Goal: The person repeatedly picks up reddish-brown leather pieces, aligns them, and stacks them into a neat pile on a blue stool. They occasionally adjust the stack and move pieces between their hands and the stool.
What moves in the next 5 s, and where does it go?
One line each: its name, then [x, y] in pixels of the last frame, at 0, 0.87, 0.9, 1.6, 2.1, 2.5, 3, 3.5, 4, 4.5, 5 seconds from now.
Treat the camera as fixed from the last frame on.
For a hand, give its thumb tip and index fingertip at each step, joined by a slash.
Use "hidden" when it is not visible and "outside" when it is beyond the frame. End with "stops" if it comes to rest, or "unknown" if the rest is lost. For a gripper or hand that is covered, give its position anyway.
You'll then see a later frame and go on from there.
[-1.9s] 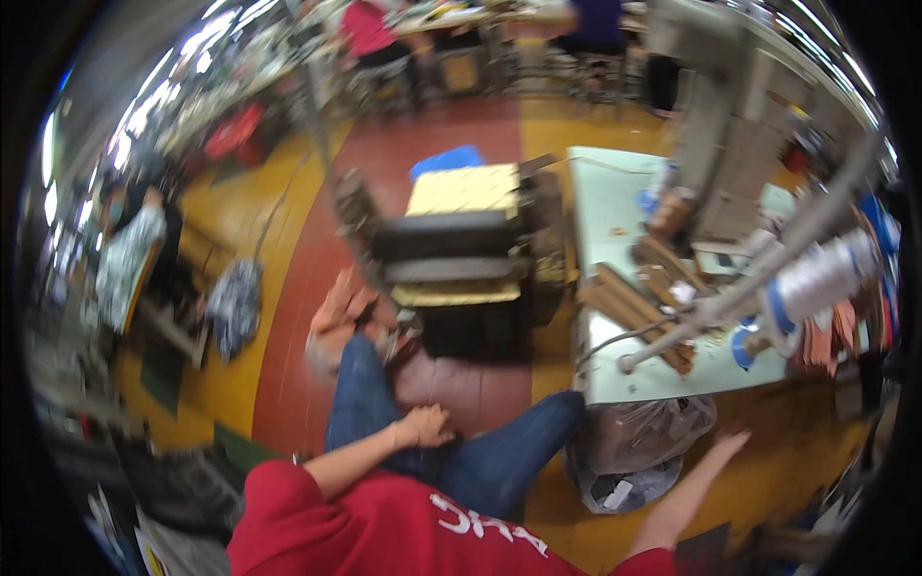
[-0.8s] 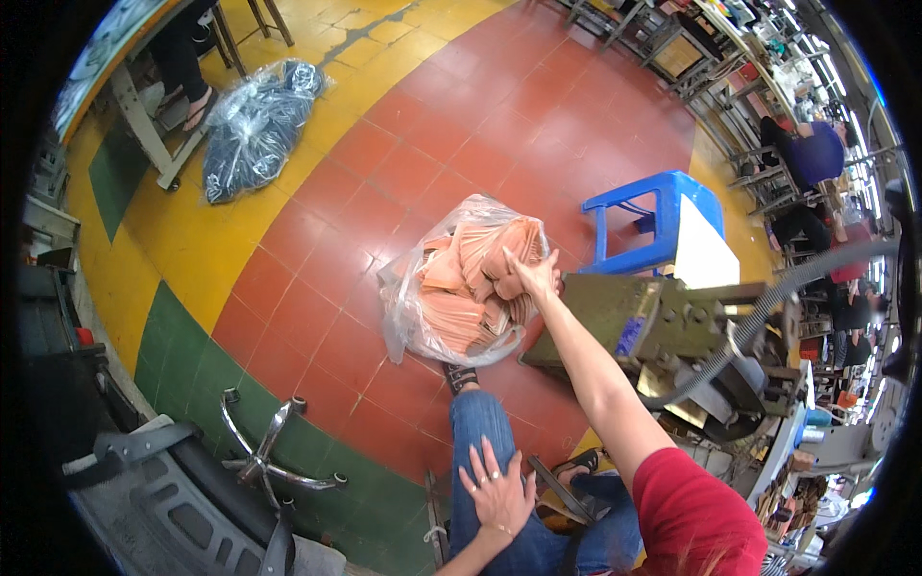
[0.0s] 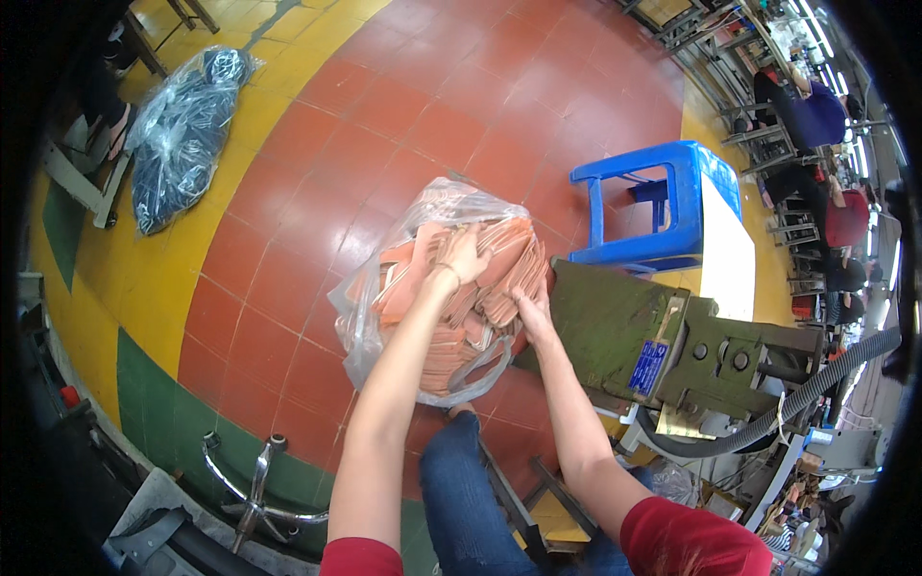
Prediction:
stack of large salmon leather pieces: [501, 256] [454, 511] [472, 530] outside [637, 564] [661, 559] [658, 558] [687, 572] [748, 553] [813, 519] [788, 501]
stack of small salmon leather pieces: [511, 291] [527, 468] [544, 488] [688, 565] [694, 557] [703, 556] [696, 552] [699, 563] [664, 555] [649, 564] [693, 574]
left hand: [489, 251]/[478, 225] [469, 463]/[501, 412] [474, 489]/[512, 439] outside/[643, 567] outside/[655, 552] [677, 566]/[673, 550] outside/[668, 547] outside/[696, 568] outside/[760, 546] [829, 499]/[827, 485] [797, 479]/[810, 443]
right hand: [511, 289]/[531, 271] [499, 558]/[551, 512] [516, 575]/[565, 550] outside/[694, 559] outside/[698, 560] outside/[694, 565] [692, 572]/[697, 553] outside/[702, 564] [665, 575]/[664, 554] outside/[647, 567] outside

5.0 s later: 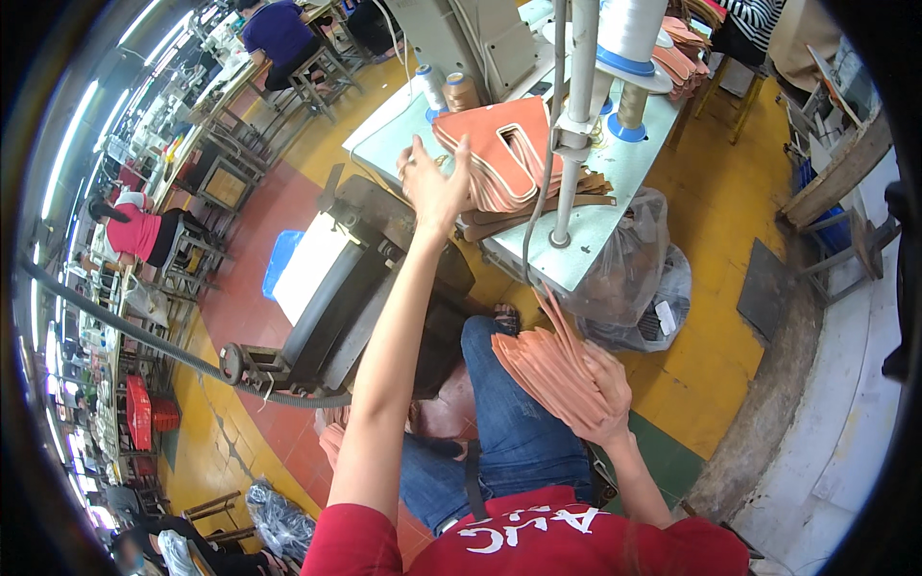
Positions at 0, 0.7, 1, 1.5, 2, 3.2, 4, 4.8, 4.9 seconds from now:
stack of small salmon leather pieces: [555, 372] [412, 408] [413, 433] [432, 424] [391, 422] [410, 459] [411, 437] [467, 430] [467, 432]
thin rubber band: hidden hidden hidden [460, 457] [435, 437] hidden hidden hidden hidden
left hand: [466, 144]/[415, 141] [407, 424]/[395, 399] [400, 439]/[399, 410] [408, 428]/[409, 404] [359, 442]/[370, 414] [378, 483]/[384, 442] [412, 454]/[406, 426] [434, 428]/[447, 411] [433, 429]/[449, 414]
right hand: [563, 396]/[581, 359] [465, 455]/[439, 427] [461, 442]/[460, 431] [477, 470]/[478, 456] [468, 439]/[451, 431] [488, 131]/[479, 119] [422, 425]/[420, 381] [478, 412]/[478, 403] [480, 410]/[477, 406]

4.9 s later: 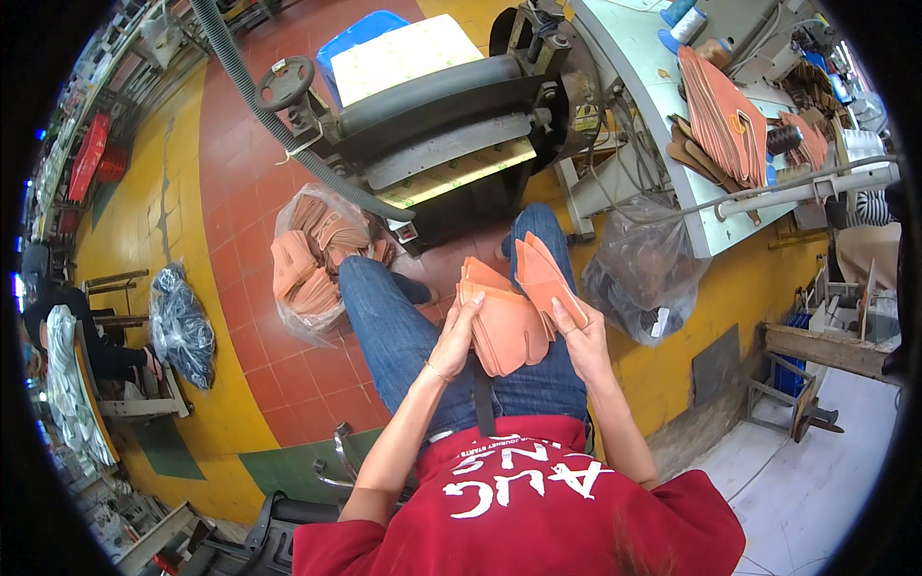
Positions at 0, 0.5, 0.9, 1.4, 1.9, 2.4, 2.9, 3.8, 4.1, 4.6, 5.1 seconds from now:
stack of small salmon leather pieces: [513, 317] [488, 318] [479, 322] [489, 311] [503, 324] [484, 295] [505, 313] [471, 310] [469, 327] [443, 261] [443, 268]
left hand: [476, 294]/[484, 286] [482, 332]/[480, 307] [472, 328]/[470, 302] [470, 324]/[471, 297] [474, 337]/[474, 302] [456, 290]/[465, 272] [471, 323]/[481, 295] [367, 311]/[444, 285] [372, 305]/[442, 292] [371, 290]/[429, 256] [388, 310]/[422, 259]
right hand: [558, 302]/[545, 295] [480, 363]/[500, 326] [585, 297]/[575, 294] [499, 368]/[491, 342] [540, 317]/[557, 294] [647, 338]/[660, 309] [549, 311]/[579, 282] [459, 400]/[469, 351] [504, 291]/[516, 251] [501, 231]/[511, 208] [481, 259]/[477, 251]

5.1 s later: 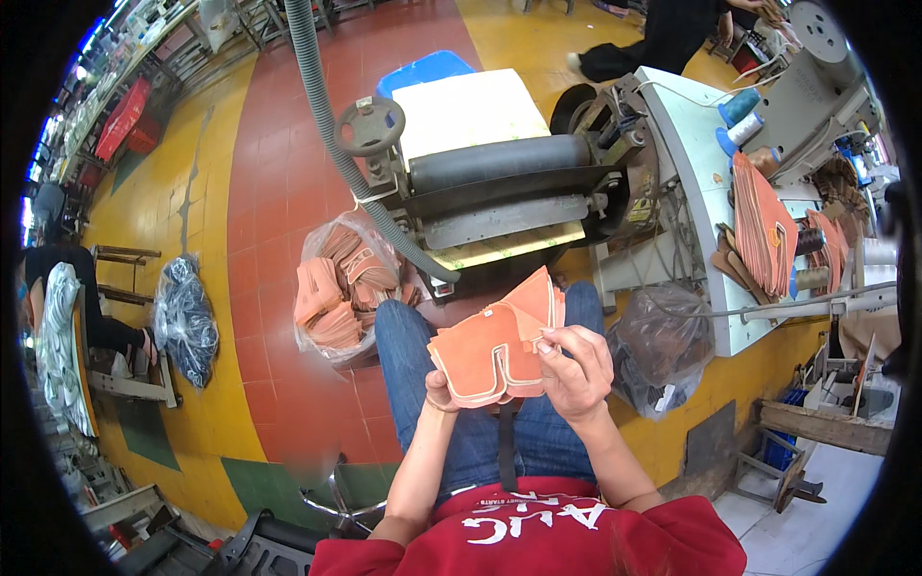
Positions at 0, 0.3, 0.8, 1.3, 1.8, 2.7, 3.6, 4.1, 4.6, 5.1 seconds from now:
stack of small salmon leather pieces: [497, 346] [505, 336] [504, 344] [509, 368] [514, 357] [490, 372] [462, 360] [470, 399] [470, 398] [488, 351]
notched salmon leather piece: hidden hidden hidden hidden hidden [478, 380] [506, 284] [490, 242] [475, 142] [475, 142]
left hand: [435, 375]/[468, 326] [459, 373]/[489, 326] [491, 364]/[502, 324] [471, 377]/[500, 349] [498, 396]/[509, 349] unknown
right hand: [540, 347]/[543, 343] [515, 355]/[540, 324] [509, 389]/[518, 355] [608, 319]/[594, 319] [536, 354]/[540, 357] [527, 355]/[555, 316] [522, 272]/[521, 273] [525, 232]/[522, 237] [557, 260]/[568, 256] [465, 395]/[491, 348]

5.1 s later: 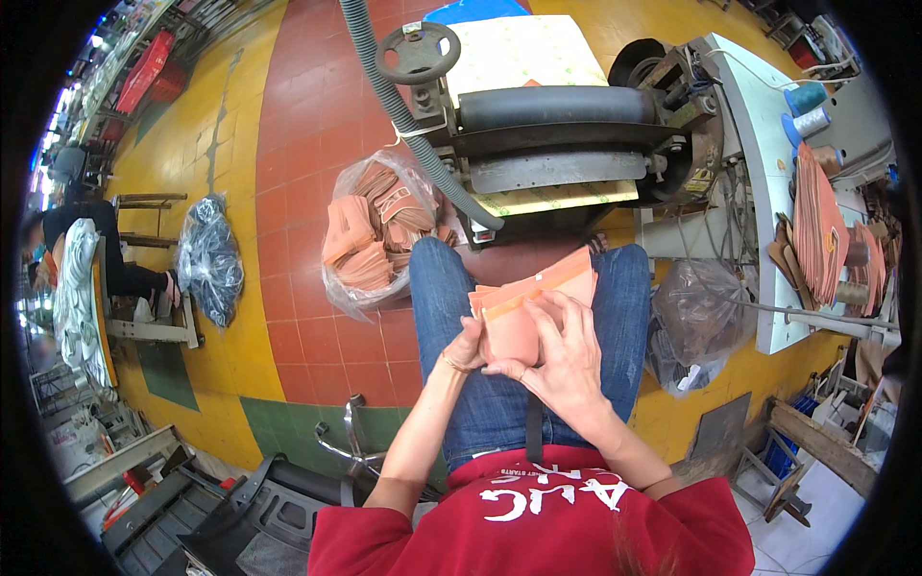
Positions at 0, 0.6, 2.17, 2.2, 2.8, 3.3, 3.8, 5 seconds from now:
stack of small salmon leather pieces: [530, 310] [544, 301] [496, 306] [500, 304] [517, 328] [514, 322] [507, 322] [485, 315]
notched salmon leather piece: hidden hidden [498, 299] [500, 298] [512, 325] [517, 320] [522, 328] [515, 74]
left hand: [472, 324]/[521, 295] [507, 313]/[536, 276] [443, 324]/[467, 289] [446, 323]/[472, 287] [472, 346]/[506, 301] [468, 351]/[501, 296] [468, 355]/[490, 301] [423, 329]/[445, 293]
right hand: [502, 357]/[535, 308] [525, 337]/[540, 313] [577, 262]/[582, 253] [570, 272]/[576, 261] [564, 305]/[571, 283] [553, 306]/[583, 276] [548, 313]/[572, 294] [555, 269]/[558, 249]

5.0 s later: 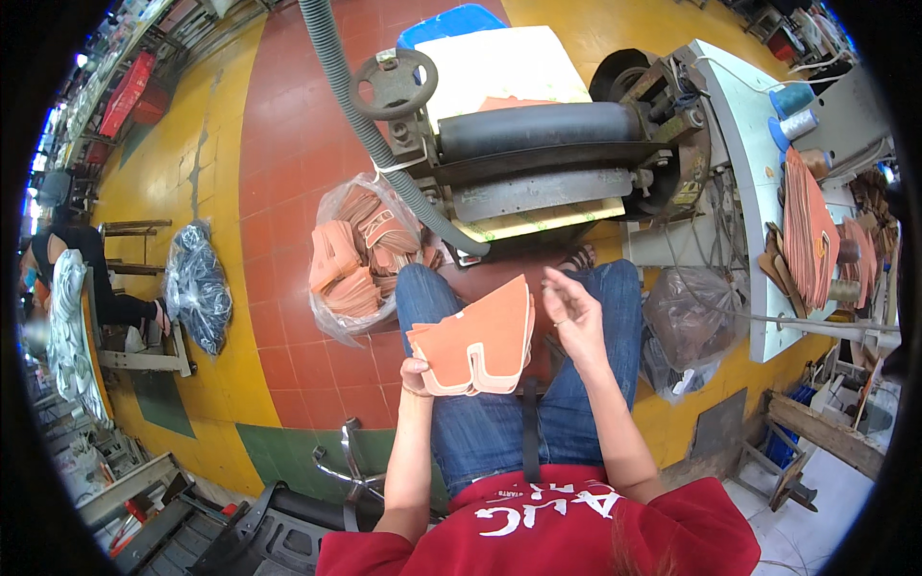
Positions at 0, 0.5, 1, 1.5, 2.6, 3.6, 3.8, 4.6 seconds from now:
stack of small salmon leather pieces: [475, 341] [477, 338] [473, 351] [478, 316] [404, 343] [512, 332] [509, 325] [472, 325]
notched salmon leather piece: [475, 338] [475, 349] [530, 301] [485, 383] [542, 243] [513, 103] stops
notched salmon leather piece: hidden hidden hidden hidden [366, 378] [463, 364] [465, 365] [535, 256]
left hand: [415, 359]/[434, 321] [432, 359]/[457, 317] [445, 353]/[466, 314] [432, 332]/[460, 310] [346, 375]/[376, 337] [457, 351]/[487, 333] [455, 334]/[477, 314] [432, 339]/[446, 306]
right hand: [544, 294]/[546, 272] [516, 347]/[534, 326] [573, 304]/[561, 291] [523, 366]/[511, 354] [576, 247]/[567, 238] [460, 421]/[478, 368] [495, 405]/[491, 388] [580, 251]/[582, 244]

